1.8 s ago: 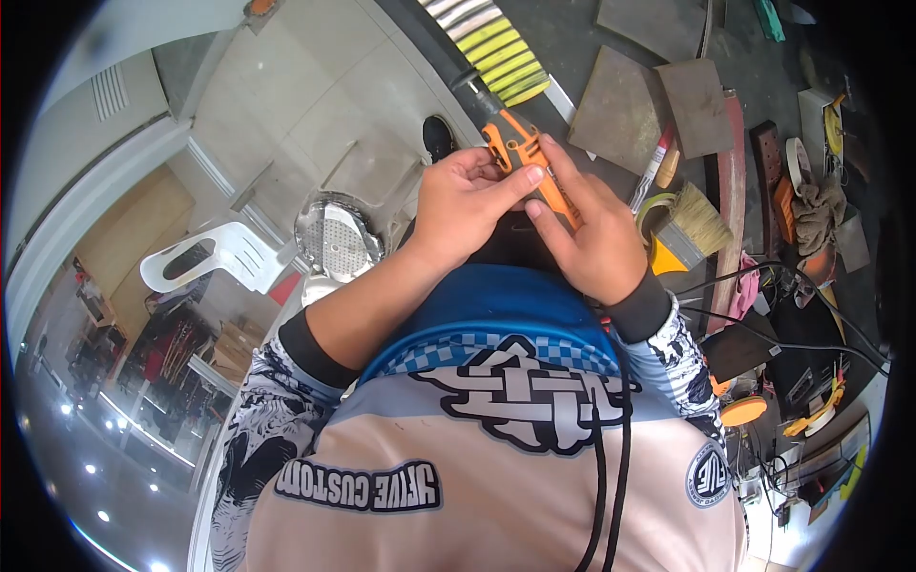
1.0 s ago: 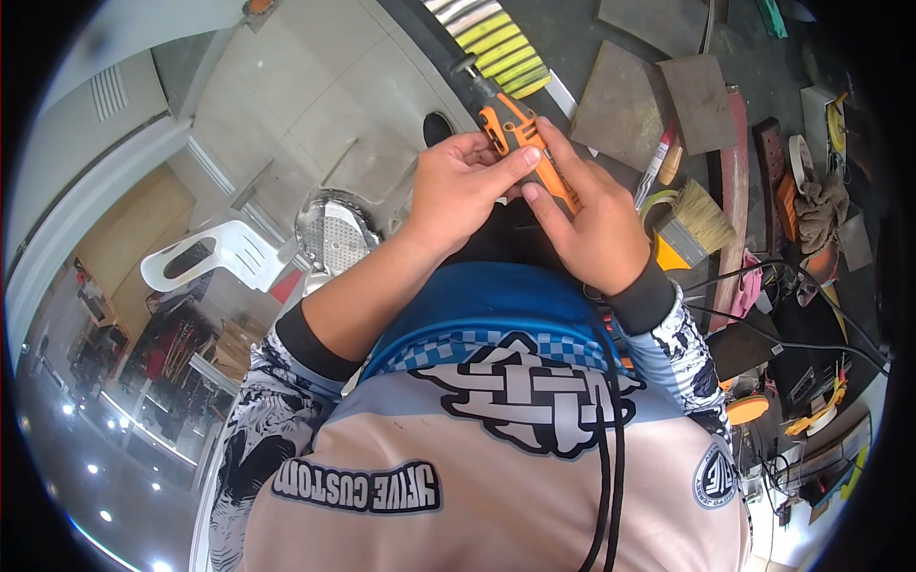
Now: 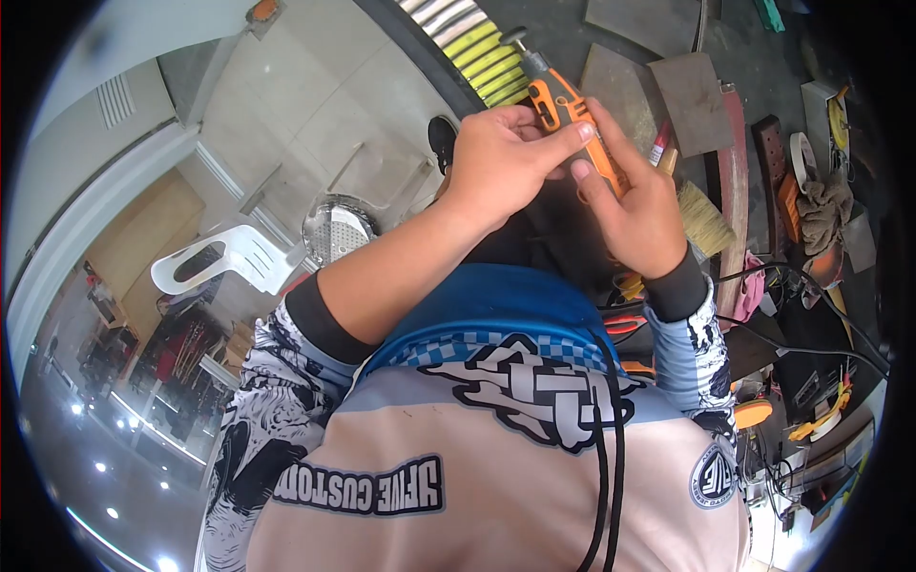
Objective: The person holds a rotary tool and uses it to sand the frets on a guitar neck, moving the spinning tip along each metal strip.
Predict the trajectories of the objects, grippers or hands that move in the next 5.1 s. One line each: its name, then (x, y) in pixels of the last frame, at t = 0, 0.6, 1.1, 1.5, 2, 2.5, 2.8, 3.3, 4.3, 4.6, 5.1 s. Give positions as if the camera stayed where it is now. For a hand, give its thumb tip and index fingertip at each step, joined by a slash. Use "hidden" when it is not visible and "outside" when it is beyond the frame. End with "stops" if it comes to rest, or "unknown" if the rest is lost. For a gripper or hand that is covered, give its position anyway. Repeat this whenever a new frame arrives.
orange and grey rotary tool: (582, 139) (536, 207) (533, 178) (533, 178) (548, 170) (577, 156) (597, 150) (543, 209) (538, 192) (541, 190) (559, 181)
left hand: (587, 125)/(570, 124) (533, 202)/(529, 186) (524, 170)/(521, 161) (527, 169)/(523, 162) (543, 162)/(536, 150) (579, 145)/(566, 145) (600, 142)/(584, 136) (538, 201)/(532, 188) (534, 180)/(527, 170) (537, 179)/(532, 170) (557, 168)/(549, 162)
right hand: (576, 167)/(592, 104) (525, 243)/(551, 171) (524, 212)/(539, 138) (527, 212)/(541, 141) (542, 202)/(560, 130) (572, 188)/(589, 118) (591, 181)/(608, 119) (538, 242)/(554, 171) (536, 225)/(547, 157) (540, 223)/(552, 153) (554, 212)/(571, 143)

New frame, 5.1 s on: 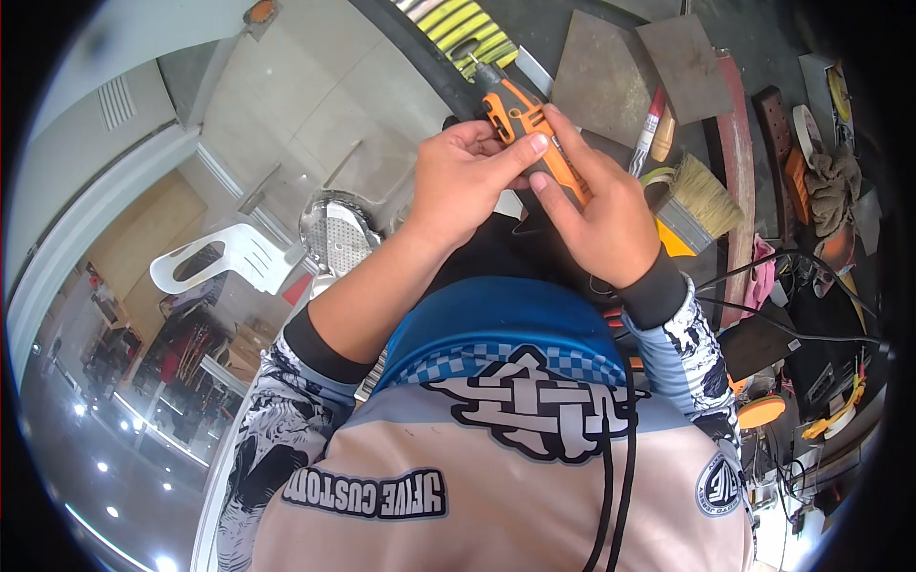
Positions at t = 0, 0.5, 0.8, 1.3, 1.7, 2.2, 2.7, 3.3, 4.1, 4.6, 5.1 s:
orange and grey rotary tool: (542, 149) (578, 128) (586, 157) (526, 179) (523, 174) (529, 169) (552, 156) (591, 140) (533, 183) (540, 178) (564, 163)
left hand: (538, 134)/(532, 131) (577, 118)/(561, 116) (584, 153)/(568, 136) (520, 167)/(516, 157) (517, 162)/(514, 156) (524, 157)/(521, 149) (548, 143)/(541, 135) (591, 131)/(575, 124) (527, 173)/(525, 162) (534, 167)/(531, 157) (560, 152)/(555, 140)
right hand: (538, 182)/(553, 106) (571, 160)/(588, 92) (577, 195)/(602, 118) (524, 213)/(532, 139) (522, 209)/(530, 134) (528, 203)/(536, 127) (549, 188)/(562, 115) (580, 174)/(600, 108) (531, 218)/(541, 143) (534, 211)/(547, 137) (557, 195)/(574, 123)

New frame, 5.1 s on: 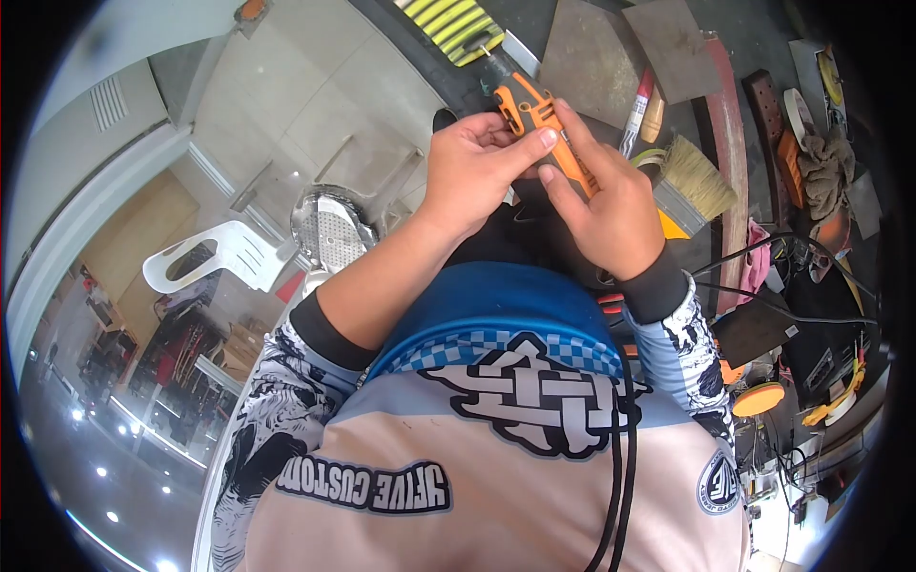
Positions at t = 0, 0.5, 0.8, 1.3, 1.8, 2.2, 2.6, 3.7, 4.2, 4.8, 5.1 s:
orange and grey rotary tool: (551, 142) (582, 123) (584, 158) (325, 180) (141, 37) outside outside outside outside outside outside
left hand: (547, 130)/(542, 120) (581, 115)/(571, 109) (578, 155)/(566, 141) (313, 170)/(326, 142) unknown
right hand: (546, 173)/(561, 101) (574, 154)/(594, 87) (573, 192)/(601, 118) (337, 253)/(323, 137) (149, 122)/outside outside outside outside unknown

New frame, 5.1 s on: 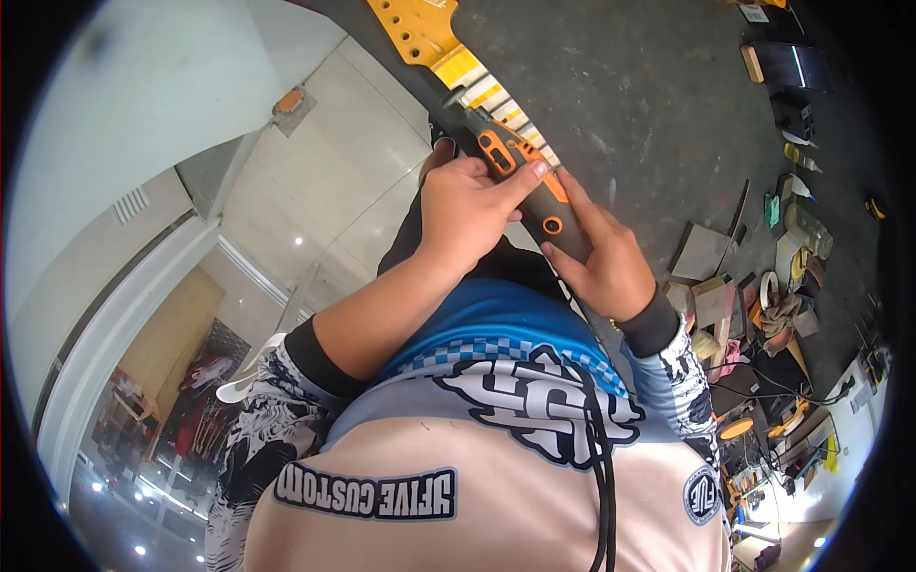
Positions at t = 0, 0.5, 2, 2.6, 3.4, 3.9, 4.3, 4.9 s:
orange and grey rotary tool: (537, 193) (535, 196) (561, 216) (545, 228) (569, 214) (591, 209) (557, 262) (563, 246)
right hand: (554, 249)/(564, 169) (552, 253)/(563, 172) (570, 273)/(590, 190) (557, 281)/(572, 205) (576, 268)/(595, 194) (591, 264)/(615, 189) (563, 312)/(585, 241) (571, 290)/(589, 225)

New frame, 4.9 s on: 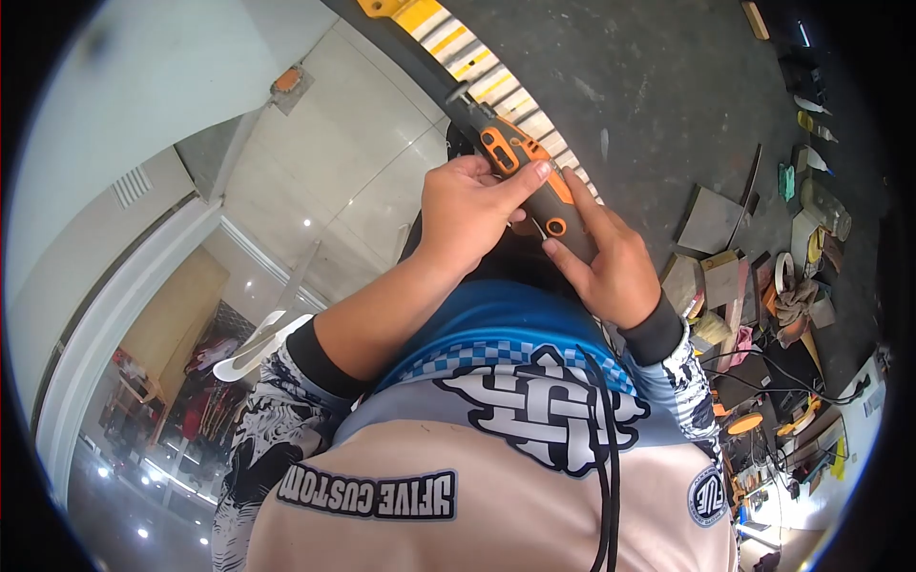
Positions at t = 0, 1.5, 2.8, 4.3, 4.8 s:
orange and grey rotary tool: (540, 194) (565, 227) (576, 206) (568, 242) (574, 235)
left hand: (540, 166)/(524, 176) (566, 197)/(548, 202) (581, 178)/(561, 183) (572, 215)/(552, 220) (579, 208)/(557, 213)
right hand: (552, 246)/(569, 168) (573, 277)/(594, 200) (584, 257)/(606, 181) (578, 288)/(596, 219) (583, 282)/(603, 211)

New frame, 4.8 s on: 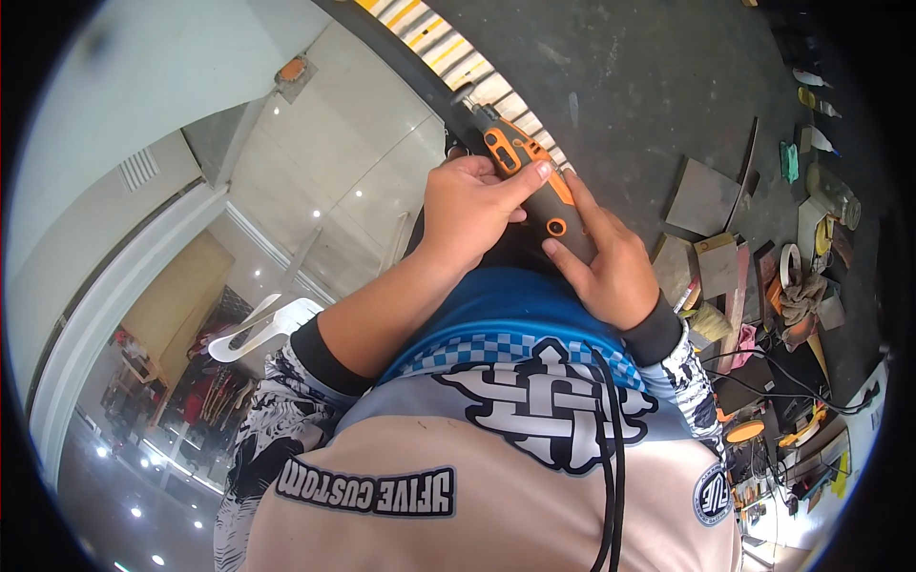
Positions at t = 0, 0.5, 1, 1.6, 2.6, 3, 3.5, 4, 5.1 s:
orange and grey rotary tool: (541, 194) (561, 181) (571, 198) (549, 221) (560, 213) (584, 199) (567, 251) (561, 242) (576, 230)
left hand: (543, 163)/(525, 174) (569, 150)/(548, 160) (579, 166)/(556, 174) (550, 192)/(532, 198) (563, 184)/(540, 191) (595, 168)/(569, 178) (571, 223)/(548, 228) (564, 216)/(542, 223) (583, 203)/(559, 211)
right hand: (552, 246)/(571, 169) (569, 235)/(592, 158) (576, 252)/(602, 176) (561, 270)/(579, 196) (568, 263)/(589, 191) (586, 250)/(613, 177) (575, 299)/(597, 227) (570, 291)/(587, 222) (582, 279)/(604, 211)

